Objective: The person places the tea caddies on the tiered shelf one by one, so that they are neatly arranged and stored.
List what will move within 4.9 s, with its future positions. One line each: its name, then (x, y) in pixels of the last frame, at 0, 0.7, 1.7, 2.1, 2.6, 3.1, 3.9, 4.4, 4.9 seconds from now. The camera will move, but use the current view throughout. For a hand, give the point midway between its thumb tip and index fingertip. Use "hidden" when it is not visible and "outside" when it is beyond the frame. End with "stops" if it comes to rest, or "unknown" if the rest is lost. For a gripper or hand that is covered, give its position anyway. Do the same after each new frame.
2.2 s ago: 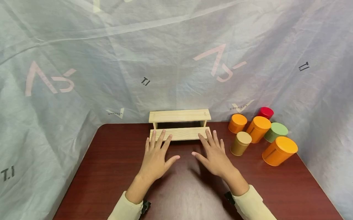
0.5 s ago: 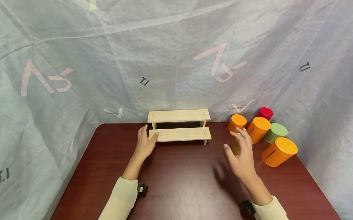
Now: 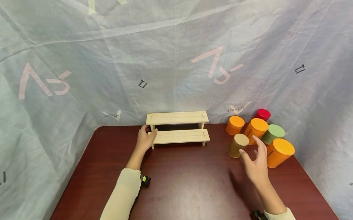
gold cylindrical tea caddy: (238, 145) (238, 146) (231, 143) (224, 139) (217, 135) (207, 133) (190, 126) (185, 124) (178, 121)
left hand: (154, 126) (156, 126) (157, 129) (158, 131) stops
right hand: (249, 143) (248, 144) (236, 140) (229, 135) (222, 130) (213, 128) (196, 124) (190, 121) (182, 117)

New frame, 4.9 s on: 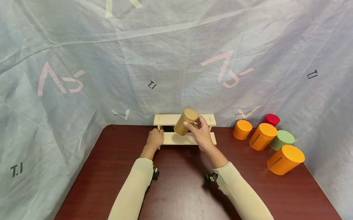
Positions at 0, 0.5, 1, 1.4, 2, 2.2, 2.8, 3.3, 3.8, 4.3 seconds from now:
gold cylindrical tea caddy: (186, 122) (177, 117) (173, 113) (169, 112) (165, 111) stops
right hand: (189, 118) (181, 113) (175, 109) (171, 108) (167, 108) (167, 109) (171, 114) (178, 119) (186, 123) (195, 128)

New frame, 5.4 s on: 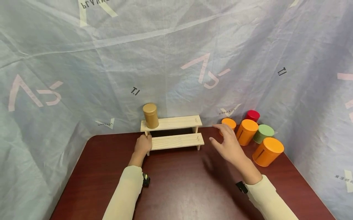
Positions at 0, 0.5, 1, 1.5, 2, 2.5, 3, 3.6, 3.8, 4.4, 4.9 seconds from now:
large orange tea caddy: (268, 152) (268, 152) (268, 152) (268, 152) (267, 151) (267, 152) (260, 151) (246, 151) (243, 151) (237, 152) (231, 152)

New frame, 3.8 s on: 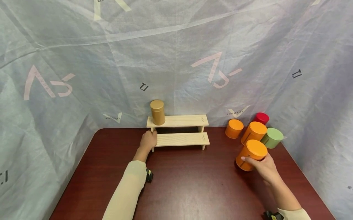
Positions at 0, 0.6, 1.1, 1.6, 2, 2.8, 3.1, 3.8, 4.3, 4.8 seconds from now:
large orange tea caddy: (251, 155) (244, 156) (239, 155) (233, 153) (229, 152) (219, 149) (214, 148) (205, 146) (200, 144) (195, 141)
right hand: (249, 152) (243, 153) (237, 152) (231, 151) (228, 149) (217, 148) (212, 147) (203, 146) (198, 143) (193, 140)

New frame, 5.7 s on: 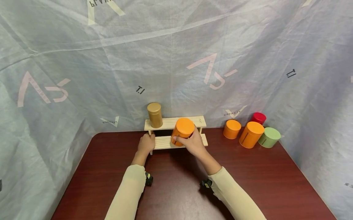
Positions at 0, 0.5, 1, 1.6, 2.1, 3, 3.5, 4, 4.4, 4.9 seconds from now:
large orange tea caddy: (183, 132) (180, 127) (174, 121) (172, 114) stops
right hand: (179, 131) (177, 125) (173, 119) (171, 114) (171, 115) (172, 116) (172, 116) (172, 116) (175, 114) (180, 117)

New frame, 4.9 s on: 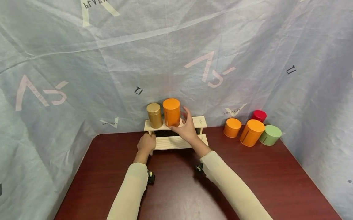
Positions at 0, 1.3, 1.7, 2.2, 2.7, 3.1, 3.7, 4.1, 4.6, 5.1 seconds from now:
right hand: (179, 116) (196, 125) (203, 125) (212, 125) (225, 124) (237, 121) (253, 122) (255, 125) (257, 128) (256, 132)

